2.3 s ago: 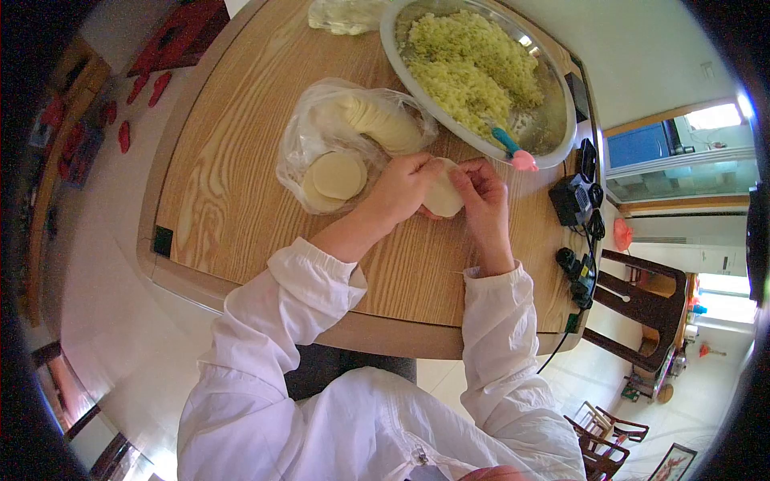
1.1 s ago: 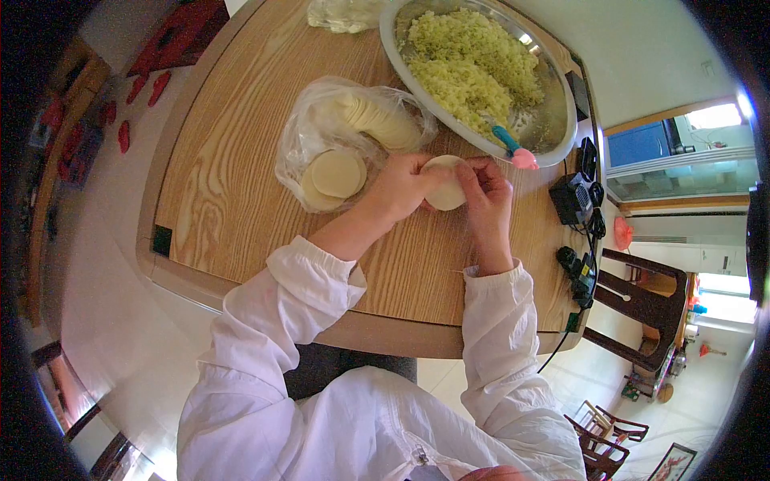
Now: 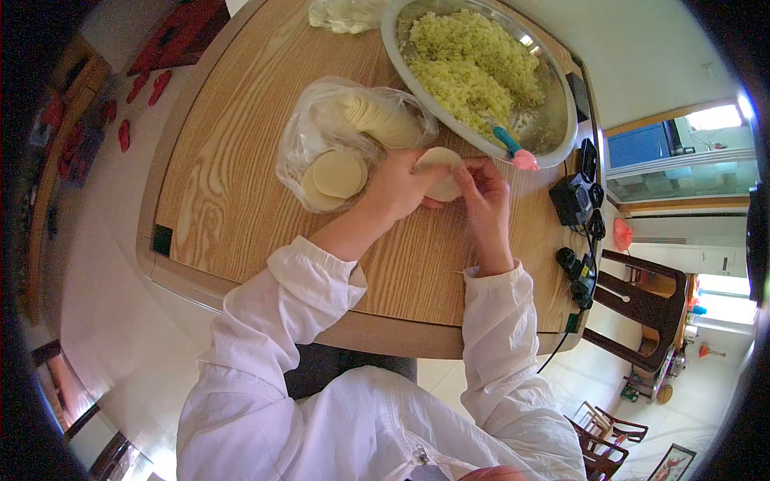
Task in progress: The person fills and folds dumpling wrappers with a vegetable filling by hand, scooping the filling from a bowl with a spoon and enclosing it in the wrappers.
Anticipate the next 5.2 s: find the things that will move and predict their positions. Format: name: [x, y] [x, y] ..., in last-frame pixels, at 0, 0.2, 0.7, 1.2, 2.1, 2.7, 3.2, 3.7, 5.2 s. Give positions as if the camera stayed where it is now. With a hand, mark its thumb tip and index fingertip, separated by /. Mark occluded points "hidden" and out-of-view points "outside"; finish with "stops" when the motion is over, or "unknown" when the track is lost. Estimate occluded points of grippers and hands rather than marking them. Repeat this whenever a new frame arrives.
spoon with blue and pink handle: [508, 141] [508, 141] [508, 141] [508, 141] [508, 141] [513, 136] [522, 150] [513, 141] [527, 142]
left hand: [445, 167]/[447, 165] [444, 164]/[447, 163] [447, 176]/[446, 178] [444, 170]/[441, 174] [439, 160]/[441, 166] [449, 158]/[452, 170] [448, 170]/[458, 182] [450, 174]/[459, 179] [439, 165]/[455, 168]
right hand: [458, 168]/[456, 168] [459, 170]/[456, 170] [461, 169]/[457, 168] [463, 169]/[459, 167] [475, 182]/[482, 185] [529, 164]/[540, 147] [548, 171]/[551, 170] [549, 158]/[547, 158] [563, 147]/[558, 155]

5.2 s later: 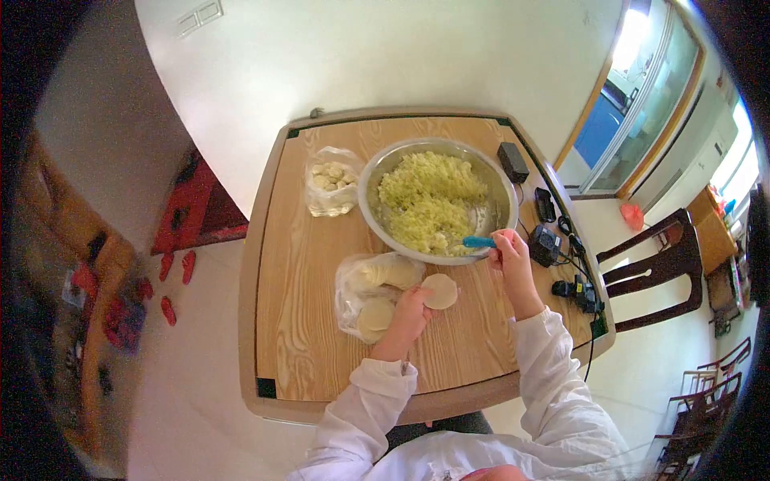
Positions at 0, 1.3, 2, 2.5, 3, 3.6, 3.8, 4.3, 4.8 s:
spoon with blue and pink handle: [476, 242] [462, 251] stops
right hand: [496, 234]/[496, 240] [486, 268]/[487, 259] [463, 291]/[452, 281] [462, 292]/[458, 288] [457, 292]/[452, 288] [456, 300]/[451, 298] [460, 292]/[455, 288] [452, 296]/[452, 288] [446, 311]/[445, 292]

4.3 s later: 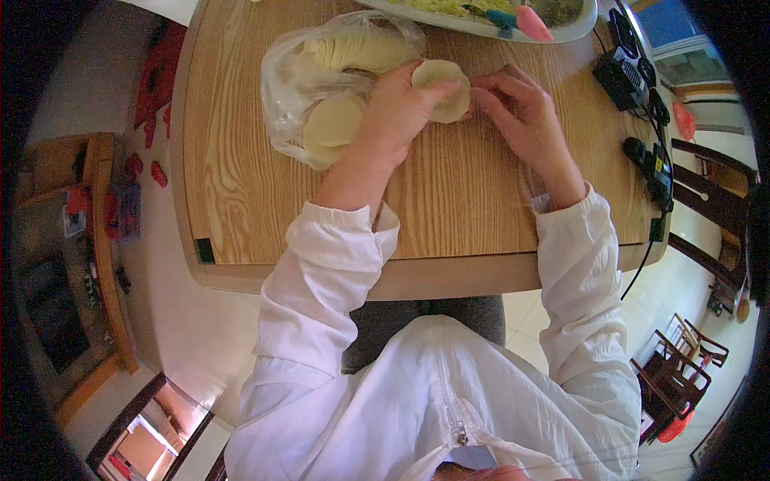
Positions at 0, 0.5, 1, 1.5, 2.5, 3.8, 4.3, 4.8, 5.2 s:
left hand: [456, 83]/[454, 72] [453, 86]/[446, 70] [460, 88]/[461, 77] [457, 93]/[440, 73] [463, 102]/[466, 97] [465, 90]/[470, 90] [462, 88]/[468, 84] [462, 89]/[466, 88] [466, 96]/[470, 96]
right hand: [478, 97]/[478, 85] [464, 122]/[466, 86] [473, 106]/[476, 94] [473, 102]/[482, 84] [473, 113]/[477, 101] [474, 105]/[487, 99] [473, 98]/[478, 82] [477, 105]/[484, 98] [475, 107]/[482, 94]

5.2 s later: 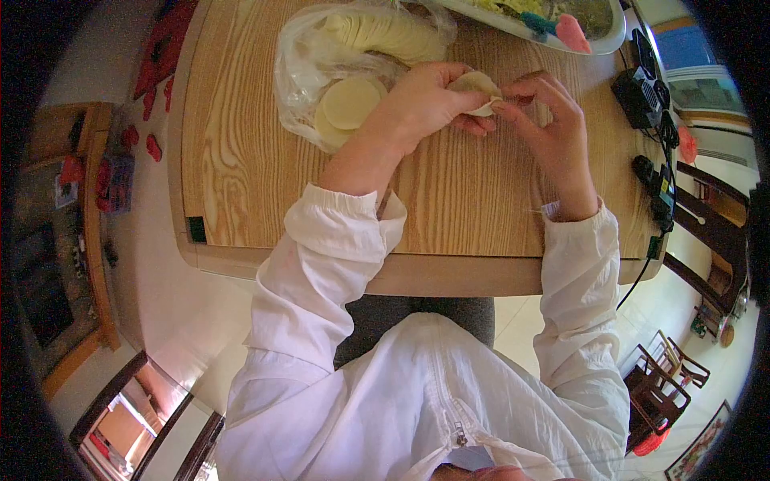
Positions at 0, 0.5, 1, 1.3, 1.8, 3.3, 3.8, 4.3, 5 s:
left hand: [492, 93]/[494, 94] [490, 80]/[497, 87] [488, 89]/[491, 89] [486, 93]/[491, 91] [487, 102]/[486, 89] [487, 80]/[488, 78] [488, 85]/[493, 91] [487, 81]/[493, 87] [491, 93]/[496, 95]
right hand: [501, 105]/[509, 94] [501, 104]/[509, 98] [501, 102]/[506, 80] [496, 106]/[501, 86] [492, 116]/[492, 90] [503, 101]/[509, 92] [500, 100]/[506, 88] [496, 105]/[506, 103] [497, 107]/[503, 98]

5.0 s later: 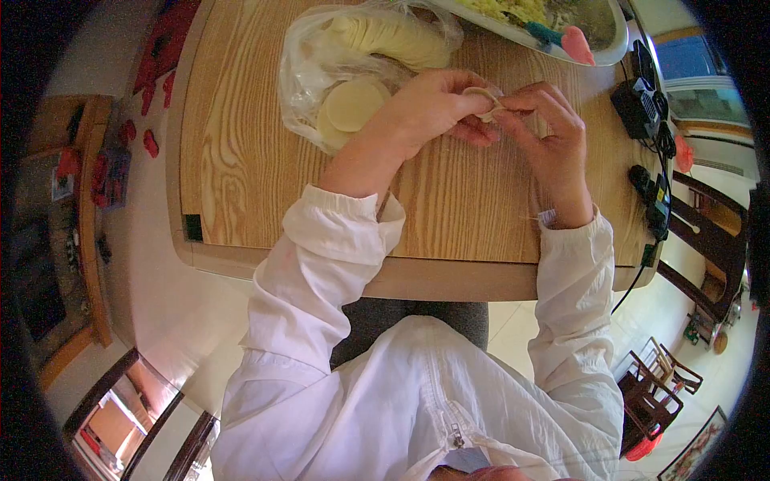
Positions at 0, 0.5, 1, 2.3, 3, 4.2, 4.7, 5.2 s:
round dumpling wrapper: [484, 102] [501, 86] [497, 89] stops
left hand: [495, 101]/[499, 103] [502, 121]/[503, 100] [510, 116]/[512, 105] [510, 126]/[509, 114] [509, 122]/[507, 110] [509, 114]/[507, 101] [509, 119]/[508, 106] [500, 109]/[501, 98]
right hand: [501, 115]/[507, 106] [517, 103]/[526, 99] [508, 109]/[517, 94] [513, 109]/[520, 99] [514, 104]/[520, 88] [516, 103]/[530, 102] [507, 109]/[521, 100] [511, 111]/[516, 98]

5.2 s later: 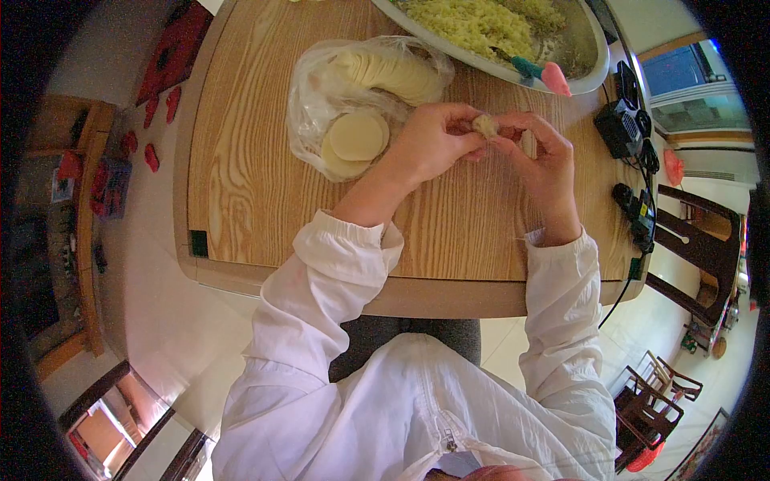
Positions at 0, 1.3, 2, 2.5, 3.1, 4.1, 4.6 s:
left hand: [486, 140]/[487, 129] [488, 137]/[485, 123] [483, 129]/[482, 120] [483, 126]/[482, 116] [486, 123]/[484, 119] [483, 121]/[480, 108] [482, 112]/[485, 104]
right hand: [495, 141]/[500, 130] [506, 132]/[506, 126] [502, 125]/[499, 117] [497, 128]/[496, 121] [499, 124]/[496, 122] [492, 124]/[491, 114] [506, 114]/[500, 109]

